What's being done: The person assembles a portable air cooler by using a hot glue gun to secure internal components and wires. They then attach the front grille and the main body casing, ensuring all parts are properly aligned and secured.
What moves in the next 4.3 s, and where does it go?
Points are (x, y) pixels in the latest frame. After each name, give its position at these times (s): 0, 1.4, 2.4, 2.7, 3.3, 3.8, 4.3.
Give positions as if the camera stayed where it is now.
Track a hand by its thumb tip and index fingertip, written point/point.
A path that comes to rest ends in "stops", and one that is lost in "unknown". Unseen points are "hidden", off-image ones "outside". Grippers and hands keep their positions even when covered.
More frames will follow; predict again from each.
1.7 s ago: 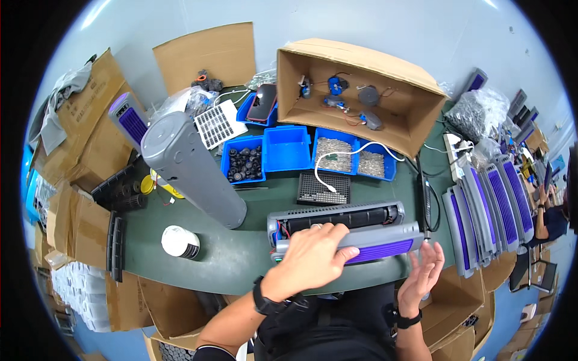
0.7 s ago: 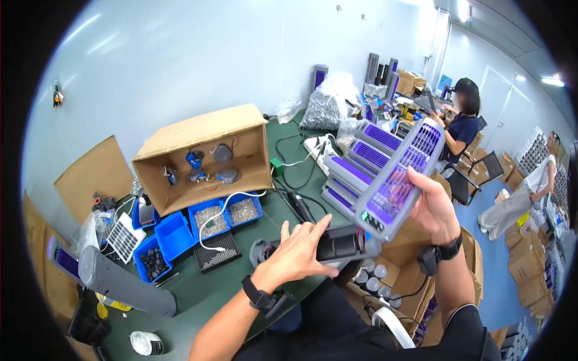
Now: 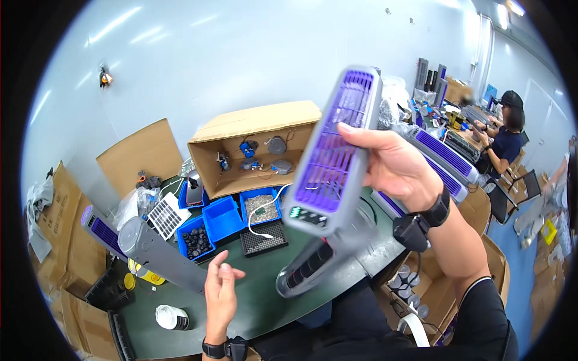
grey air cooler body casing: (323, 258) (323, 258) (284, 294) (277, 292) (266, 294) (246, 291) (248, 290)
purple and grey front grille: (334, 152) (279, 205) (293, 245) (294, 242) (288, 254) (272, 266) (278, 267)
left hand: (224, 263)/(227, 253) (258, 281)/(217, 225) (278, 327)/(233, 262) (270, 317)/(228, 263) (256, 311)/(214, 256) (274, 307)/(228, 247) (276, 306)/(231, 247)
right hand: (345, 127)/(328, 133) (295, 275)/(297, 248) (290, 297)/(254, 229) (291, 296)/(256, 226) (290, 307)/(249, 244) (277, 323)/(242, 238) (281, 321)/(248, 236)

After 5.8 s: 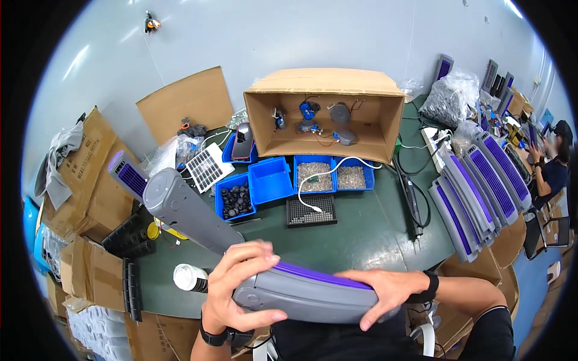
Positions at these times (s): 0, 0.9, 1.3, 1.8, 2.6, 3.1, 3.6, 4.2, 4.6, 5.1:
grey air cooler body casing: (312, 302) (339, 256) stops
small silver screws: hidden hidden hidden hidden (309, 181) (307, 176) (327, 225) (357, 296) (354, 295) (351, 288)
left hand: (283, 312)/(268, 254) (271, 239)/(273, 251) (288, 233)/(279, 236) (316, 188)/(312, 187) (312, 183)/(312, 182) (312, 177)/(311, 177) (332, 215)/(334, 216) (356, 294)/(356, 294) (351, 292)/(355, 292) (346, 287)/(352, 286)
right hand: (362, 329)/(331, 278) (388, 244)/(382, 232) (391, 220)/(386, 217) (410, 240)/(399, 226) (406, 238)/(397, 230) (404, 238)/(396, 229) (398, 252)/(399, 241) (364, 296)/(362, 291) (388, 258)/(392, 255) (366, 285)/(370, 278)

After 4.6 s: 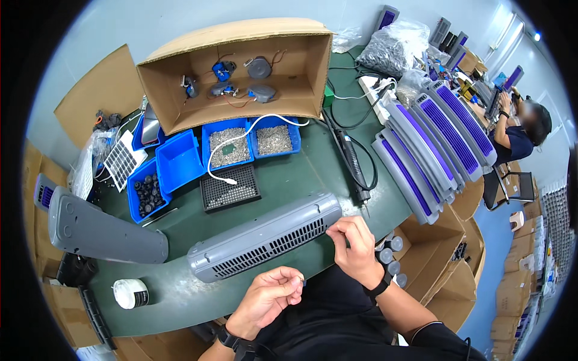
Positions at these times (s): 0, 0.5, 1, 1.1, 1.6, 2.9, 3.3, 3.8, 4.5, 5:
small silver screws: (299, 282) (294, 273) (288, 276) (280, 279) (255, 292) (206, 306) (200, 301) (215, 308) (207, 307) (210, 306)
left hand: (295, 279)/(299, 278) (288, 273)/(295, 271) (283, 277)/(288, 273) (277, 279)/(282, 275) (257, 289)/(256, 281) (214, 298)/(206, 292) (209, 296)/(199, 285) (226, 301)/(215, 291) (218, 300)/(208, 291) (223, 300)/(213, 291)
right hand: (333, 231)/(336, 228) (311, 267)/(313, 261) (297, 274)/(294, 272) (290, 264)/(290, 262) (278, 273)/(277, 265) (235, 274)/(228, 274) (233, 275)/(229, 272) (247, 293)/(239, 284) (255, 298)/(243, 288) (244, 290)/(247, 285)

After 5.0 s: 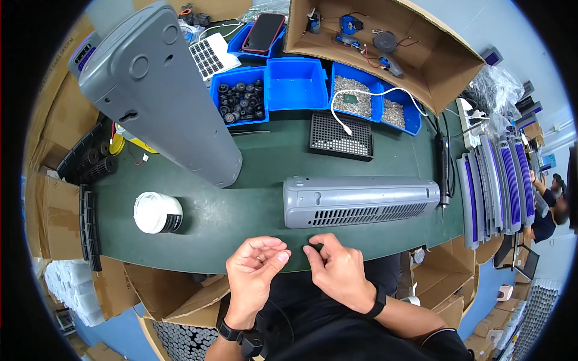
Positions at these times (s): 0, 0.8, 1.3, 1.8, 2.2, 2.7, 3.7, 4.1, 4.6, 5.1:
small silver screws: (266, 257) (262, 258) (262, 257) (262, 257) (262, 257) (261, 257) (279, 260) (311, 252) (297, 172) (307, 163)
left hand: (286, 255)/(277, 240) (281, 255)/(271, 242) (280, 256)/(271, 242) (280, 257)/(273, 243) (279, 257)/(272, 243) (278, 256)/(268, 243) (279, 259)/(272, 244) (307, 249)/(302, 235) (298, 173)/(306, 157) (314, 163)/(312, 155)
right hand: (310, 249)/(316, 244) (307, 238)/(307, 233) (302, 252)/(307, 254) (319, 250)/(304, 245) (302, 248)/(306, 244) (295, 250)/(298, 247) (303, 263)/(297, 254) (341, 250)/(344, 245) (383, 176)/(376, 177) (382, 182)/(375, 185)

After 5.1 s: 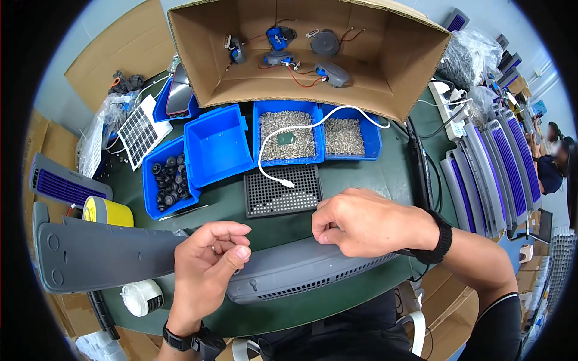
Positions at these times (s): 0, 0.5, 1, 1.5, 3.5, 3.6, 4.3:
grey air cooler body casing: (312, 268) (312, 268) (312, 268) (312, 268) (312, 268) (312, 268) (337, 252)
black electric screwdriver: (420, 173) (420, 173) (420, 173) (420, 173) (416, 174) (416, 175) (494, 211)
left hand: (245, 246)/(244, 233) (244, 247)/(247, 229) (241, 251)/(237, 225) (237, 251)/(241, 225) (360, 210)/(365, 208) (361, 211)/(365, 208) (376, 220)/(375, 198)
right hand: (338, 235)/(331, 238) (361, 247)/(357, 241) (390, 265)/(391, 264) (385, 265)/(389, 263) (409, 193)/(426, 161) (410, 192)/(427, 160) (484, 213)/(481, 187)

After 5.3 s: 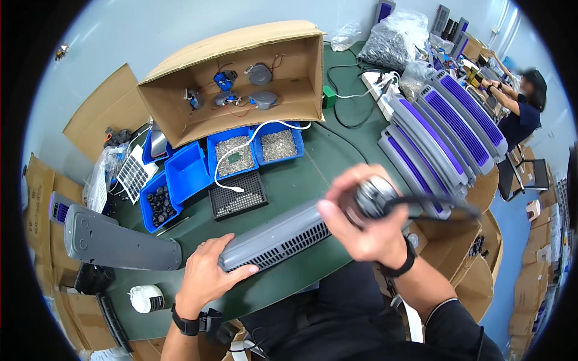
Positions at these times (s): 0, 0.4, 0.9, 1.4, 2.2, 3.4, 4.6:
grey air cooler body casing: (282, 236) (291, 231) (292, 231) (305, 220) (304, 217) (302, 226) (302, 218)
black electric screwdriver: (366, 203) (378, 188) (371, 186) (407, 188) (327, 233) (335, 205) (283, 274)
left hand: (255, 270)/(229, 237) (270, 264)/(239, 238) (269, 265)/(239, 238) (280, 257)/(249, 224) (295, 253)/(265, 221) (296, 253)/(267, 222) (255, 238)/(253, 228)
right hand: (324, 202)/(342, 184) (334, 202)/(344, 189) (332, 193)/(346, 186) (361, 201)/(367, 182) (286, 233)/(296, 221) (293, 226)/(309, 211) (242, 274)/(248, 260)

